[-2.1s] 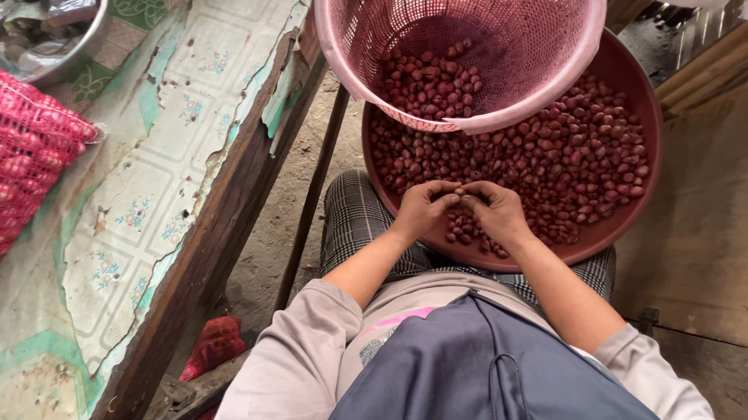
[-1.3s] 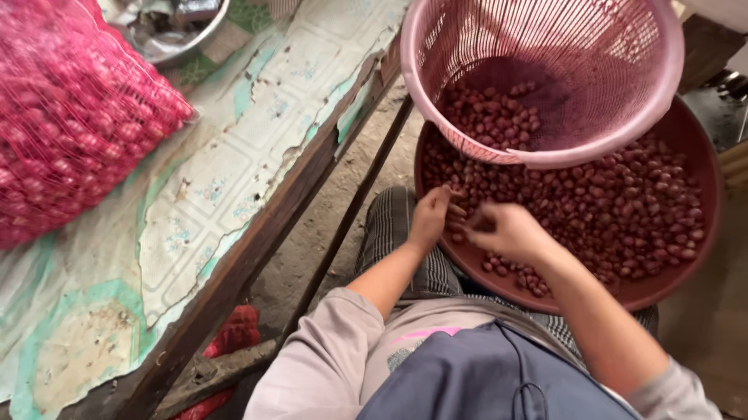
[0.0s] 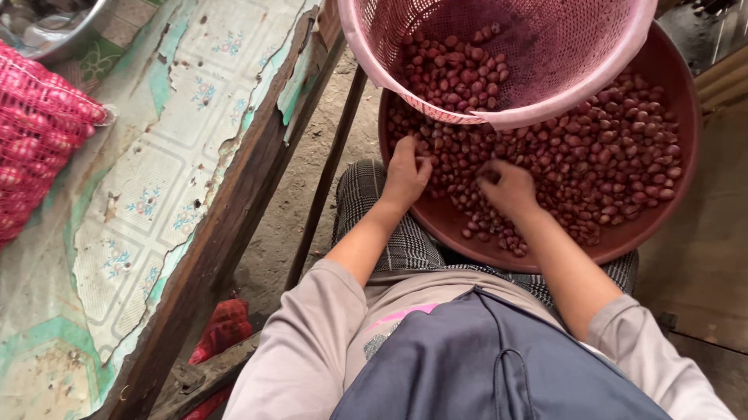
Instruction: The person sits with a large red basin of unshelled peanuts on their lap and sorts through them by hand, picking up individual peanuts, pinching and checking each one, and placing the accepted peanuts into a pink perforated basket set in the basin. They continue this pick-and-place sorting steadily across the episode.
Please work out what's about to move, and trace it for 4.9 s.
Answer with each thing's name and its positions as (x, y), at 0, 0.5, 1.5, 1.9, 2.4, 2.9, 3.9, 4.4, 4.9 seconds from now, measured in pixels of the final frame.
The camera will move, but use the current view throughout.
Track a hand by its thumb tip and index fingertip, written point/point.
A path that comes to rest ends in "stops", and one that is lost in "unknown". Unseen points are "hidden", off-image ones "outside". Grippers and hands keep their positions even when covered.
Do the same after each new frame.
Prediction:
handful of red peanuts: hidden hidden (455, 203) (453, 203) (463, 202) (471, 213) (463, 210) (494, 217) hidden
left hand: (426, 158)/(419, 143) (462, 173)/(461, 171) (459, 171)/(470, 188) (457, 173)/(465, 186) (469, 172)/(478, 185) (470, 184)/(476, 199) (461, 179)/(474, 195) (491, 181)/(500, 197) (536, 59)/(527, 11)
right hand: (476, 180)/(479, 171) (484, 189)/(487, 183) (586, 176)/(576, 167) (545, 174)/(546, 169) (529, 176)/(536, 173) (548, 196)/(546, 183) (517, 210)/(522, 188) (495, 224)/(495, 197) (602, 150)/(603, 135)

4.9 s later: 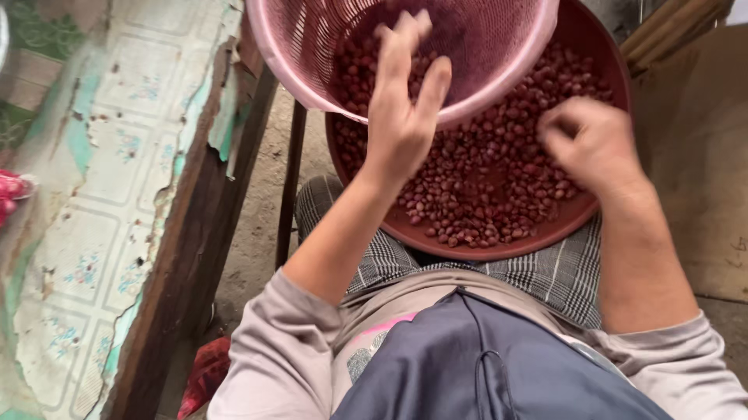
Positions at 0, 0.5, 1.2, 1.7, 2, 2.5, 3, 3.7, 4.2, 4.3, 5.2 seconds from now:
handful of red peanuts: hidden hidden hidden hidden (449, 205) (431, 204) (446, 195) (438, 204) (468, 186) stops
left hand: (444, 64)/(427, 18) (450, 213)/(447, 203) (427, 184)/(432, 179) (427, 177)/(427, 172) (432, 168)/(454, 190) (427, 173)/(441, 185) (422, 164)/(453, 180) (439, 178)/(447, 175) (469, 180)/(471, 171) (471, 176)/(475, 172) (480, 173)/(480, 172)
right hand: (540, 132)/(538, 118) (478, 212)/(476, 193) (482, 197)/(484, 188) (451, 198)/(460, 187) (528, 158)/(525, 147) (510, 165)/(511, 153) (489, 166)/(487, 144) (522, 164)/(522, 164) (541, 157)/(539, 160) (527, 171)/(535, 164) (505, 182)/(511, 172)

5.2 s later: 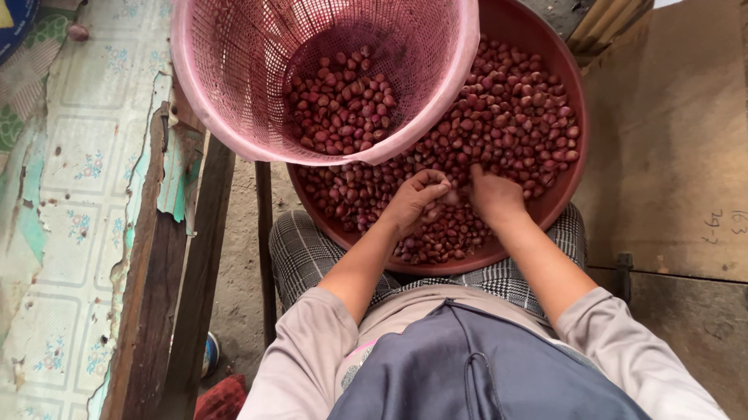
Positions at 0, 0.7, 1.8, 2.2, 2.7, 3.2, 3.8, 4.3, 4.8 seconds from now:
handful of red peanuts: (437, 203) (436, 209) (417, 204) (413, 207) (436, 212) (386, 55) hidden hidden hidden
left hand: (443, 186)/(443, 184) (444, 191)/(439, 191) (429, 206)/(420, 196) (409, 188)/(416, 192) (433, 190)/(438, 192) (391, 61)/(348, 10) (388, 197)/(390, 190) (392, 204)/(395, 196) (419, 202)/(417, 195)
right hand: (474, 187)/(479, 175) (474, 182)/(468, 179) (487, 195)/(494, 181) (498, 163)/(507, 157) (478, 174)/(476, 172) (438, 79)/(444, 42) (425, 195)/(428, 186) (425, 188)/(423, 180) (493, 178)/(489, 167)

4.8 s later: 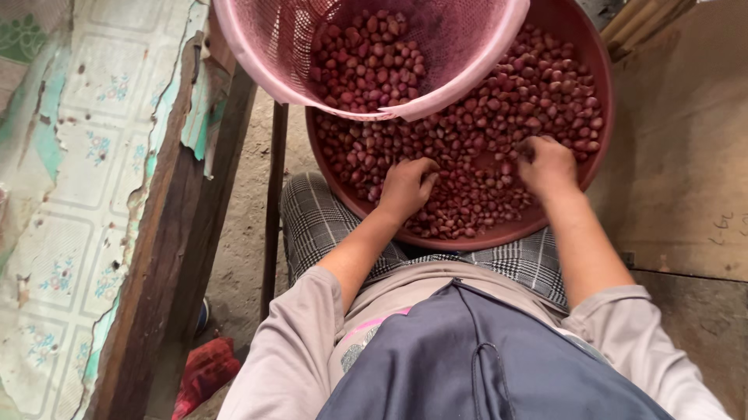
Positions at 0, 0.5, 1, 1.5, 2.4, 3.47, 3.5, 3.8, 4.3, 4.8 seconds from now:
handful of red peanuts: hidden (445, 189) (422, 195) (424, 191) (411, 197) (417, 176) (415, 173) (414, 172) (412, 169) (410, 166)
left hand: (436, 176)/(435, 170) (432, 165)/(451, 175) (431, 180)/(434, 179) (410, 159)/(439, 177) (411, 161)/(414, 185) (426, 158)/(419, 154) (423, 154)/(417, 151) (439, 167)/(444, 159) (433, 165)/(435, 160) (420, 136)/(419, 140)
right hand: (510, 162)/(508, 151) (481, 181)/(479, 158) (495, 156)/(496, 146) (453, 161)/(453, 151) (453, 153)/(456, 144) (488, 145)/(489, 143) (494, 144)/(494, 143) (467, 162)/(473, 152) (462, 156)/(469, 145) (459, 154)/(455, 140)

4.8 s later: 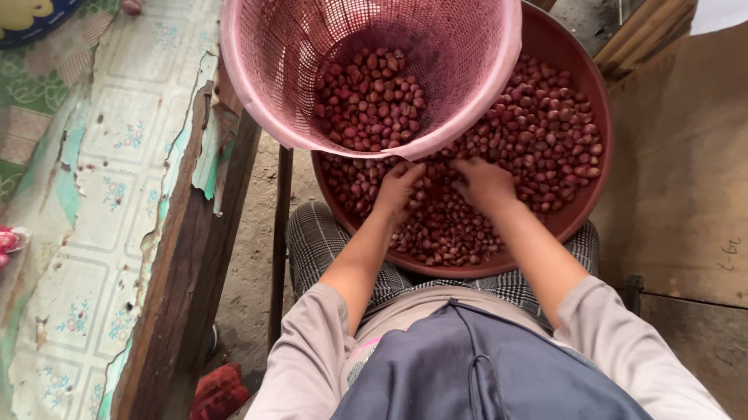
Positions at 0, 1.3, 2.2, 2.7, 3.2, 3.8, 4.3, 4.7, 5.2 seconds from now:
handful of red peanuts: (414, 194) hidden (438, 202) (414, 45) hidden hidden hidden hidden hidden
left hand: (422, 164)/(422, 168) (443, 191)/(448, 183) (457, 202)/(456, 197) (440, 66)/(396, 2) (467, 168)/(472, 153) (427, 184)/(430, 177) (423, 175)/(430, 187) (443, 183)/(447, 178) (437, 177)/(434, 171)
right hand: (461, 181)/(457, 166) (480, 192)/(469, 181) (469, 187)/(459, 186) (467, 49)/outside (491, 178)/(493, 163) (478, 169)/(481, 162) (465, 171)/(465, 160) (477, 181)/(475, 167) (467, 170)/(465, 165)

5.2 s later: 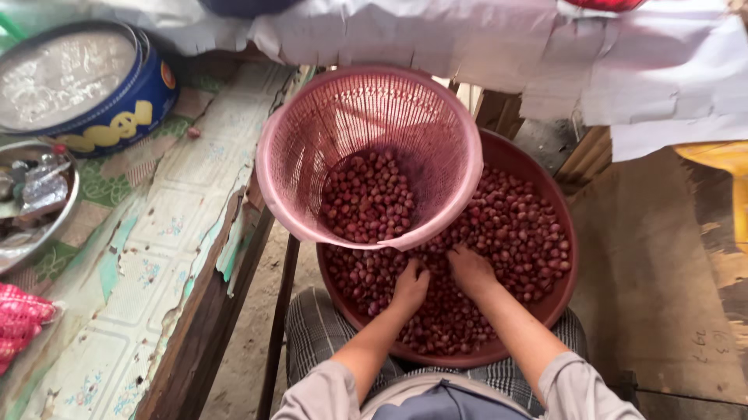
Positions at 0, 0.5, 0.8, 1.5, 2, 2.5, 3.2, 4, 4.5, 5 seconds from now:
handful of red peanuts: (421, 278) (430, 302) (433, 298) (467, 302) hidden hidden hidden hidden hidden hidden
handful of red peanuts: hidden hidden hidden hidden hidden hidden (425, 284) (424, 291) (436, 301) (409, 280)
left hand: (428, 268)/(425, 262) (427, 275)/(442, 282) (436, 275)/(452, 280) (467, 282)/(470, 291) (447, 163)/(421, 137) (446, 293)/(454, 288) (435, 281)/(436, 278) (430, 278)/(432, 278) (434, 276)/(445, 280) (417, 268)/(418, 269)
right hand: (455, 262)/(453, 258) (439, 295)/(434, 272) (441, 290)/(440, 272) (484, 285)/(478, 283) (503, 254)/(500, 244) (489, 284)/(491, 271) (489, 280)/(490, 272) (468, 286)/(454, 277) (464, 297)/(461, 280) (447, 273)/(439, 265)

